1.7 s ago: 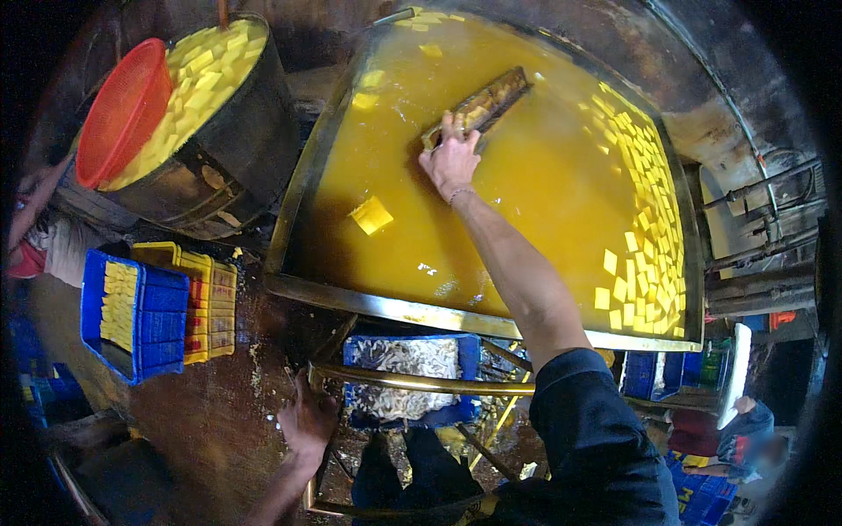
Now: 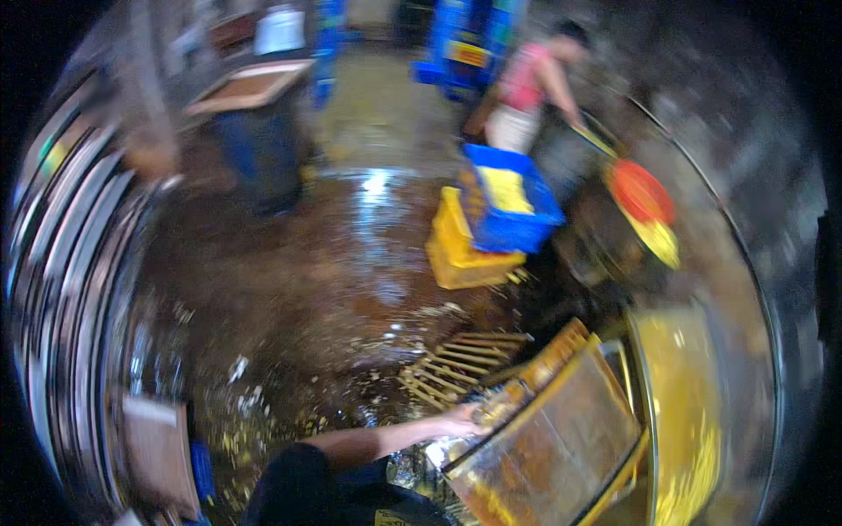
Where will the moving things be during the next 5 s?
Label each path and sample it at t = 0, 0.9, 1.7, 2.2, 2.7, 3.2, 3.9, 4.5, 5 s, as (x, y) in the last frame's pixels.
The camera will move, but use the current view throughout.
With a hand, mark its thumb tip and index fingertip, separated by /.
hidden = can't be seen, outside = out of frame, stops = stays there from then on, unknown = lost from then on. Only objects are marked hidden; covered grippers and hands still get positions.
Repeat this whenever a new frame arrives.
yellow-stained wooden board: (553, 444) (118, 330) hidden hidden hidden hidden hidden hidden hidden
left hand: (491, 434)/(487, 410) (62, 388)/(63, 355) unknown
right hand: (600, 494)/(612, 495) (217, 314)/(228, 313) (36, 249)/(36, 253) unknown

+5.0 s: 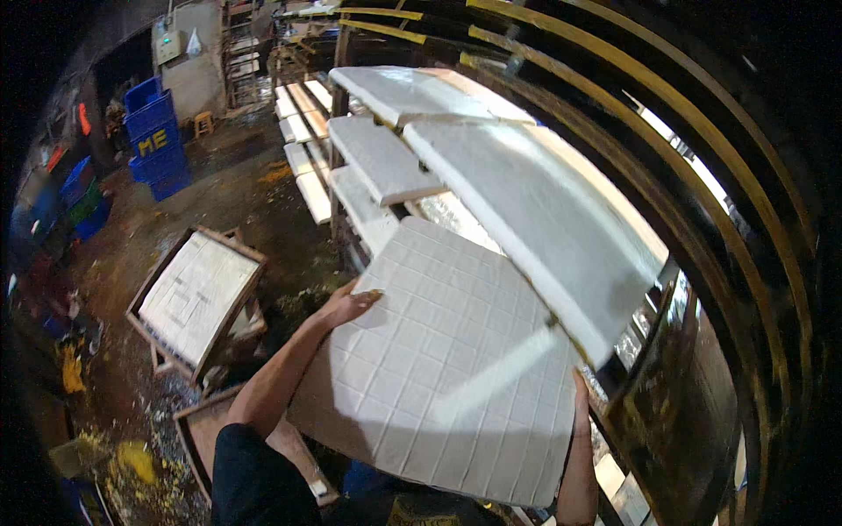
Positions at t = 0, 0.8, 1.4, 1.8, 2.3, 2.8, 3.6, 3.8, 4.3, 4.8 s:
white tofu slab on a board: (441, 362) outside hidden hidden hidden hidden hidden hidden hidden hidden
right hand: (575, 372)/(561, 367) (199, 523)/(200, 519) unknown

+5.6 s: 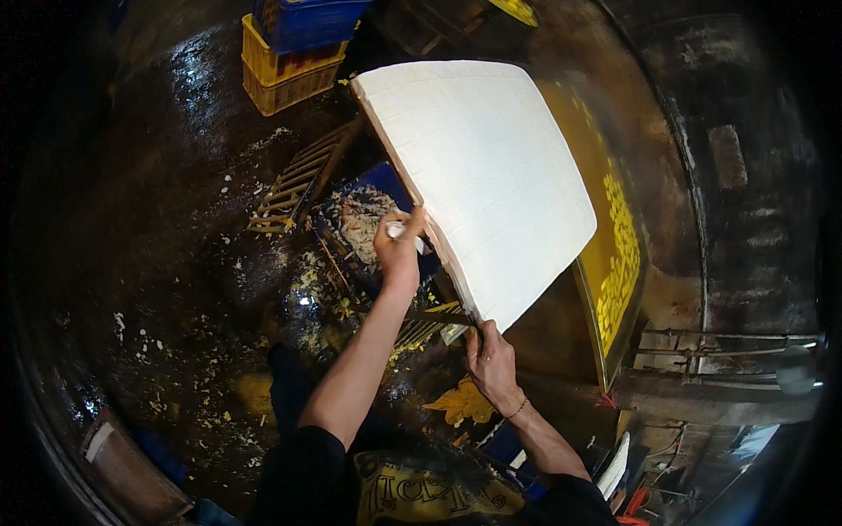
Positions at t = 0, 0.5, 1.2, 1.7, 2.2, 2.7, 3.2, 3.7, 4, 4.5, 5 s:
black-handled knife: (474, 321) (396, 327) (563, 378) (580, 248) (570, 261) (559, 275) (517, 312) (514, 341) (545, 398) (427, 290) (479, 89)
white tofu trimming strip: (401, 233) (389, 272) hidden hidden hidden hidden hidden hidden hidden hidden hidden
white tofu trimming strip: hidden hidden hidden hidden hidden (575, 243) (551, 266) (520, 322) (619, 230) (315, 178) hidden
left hand: (415, 211)/(407, 215) (377, 241)/(391, 240) (361, 95)/(358, 85) (546, 251)/(560, 238) (594, 238)/(592, 233) (568, 248)/(570, 239) (548, 270)/(547, 259) (525, 327)/(515, 314) (618, 237)/(596, 241) (315, 134)/(305, 154) (399, 91)/(400, 96)
right hand: (473, 333)/(480, 333) (406, 349)/(408, 344) (555, 391)/(554, 386) (571, 254)/(573, 254) (575, 237)/(581, 239) (545, 278)/(552, 279) (503, 320)/(522, 319) (488, 358)/(517, 352) (526, 409)/(537, 402) (399, 314)/(424, 308) (457, 93)/(475, 100)

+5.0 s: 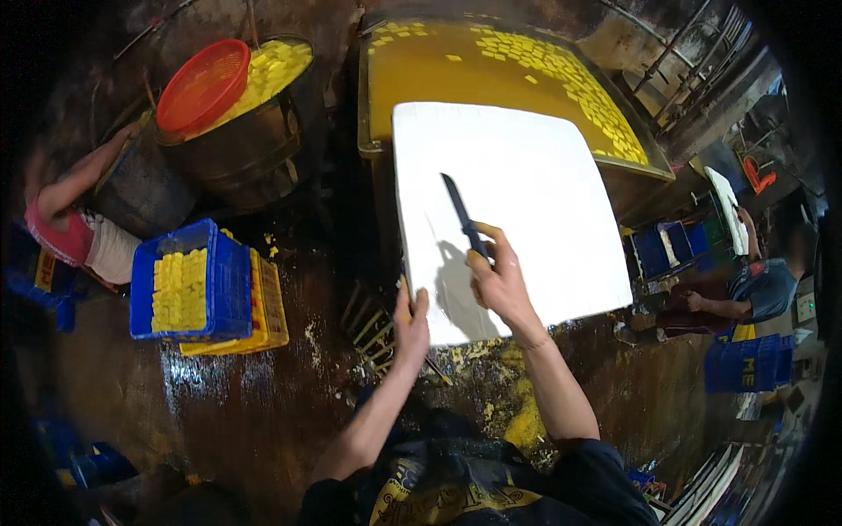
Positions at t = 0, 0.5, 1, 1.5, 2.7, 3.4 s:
black-handled knife: (466, 221) (394, 131) (400, 162) (417, 268) (555, 462) (542, 414)
slatted wooden cutting grid: (372, 325) (372, 325) (372, 325) (372, 325) (398, 356) (460, 390)
white tofu trimming strip: hidden hidden (399, 134) (402, 195) hidden hidden
left hand: (421, 290)/(406, 276) (389, 148)/(391, 133) (408, 127)/(406, 127) (413, 192)/(409, 194) (444, 363)/(430, 347) (450, 409)/(462, 399)
right hand: (472, 254)/(474, 230) (387, 144)/(399, 139) (397, 177)/(406, 170) (411, 294)/(416, 278) (551, 484)/(552, 474) (548, 429)/(544, 416)

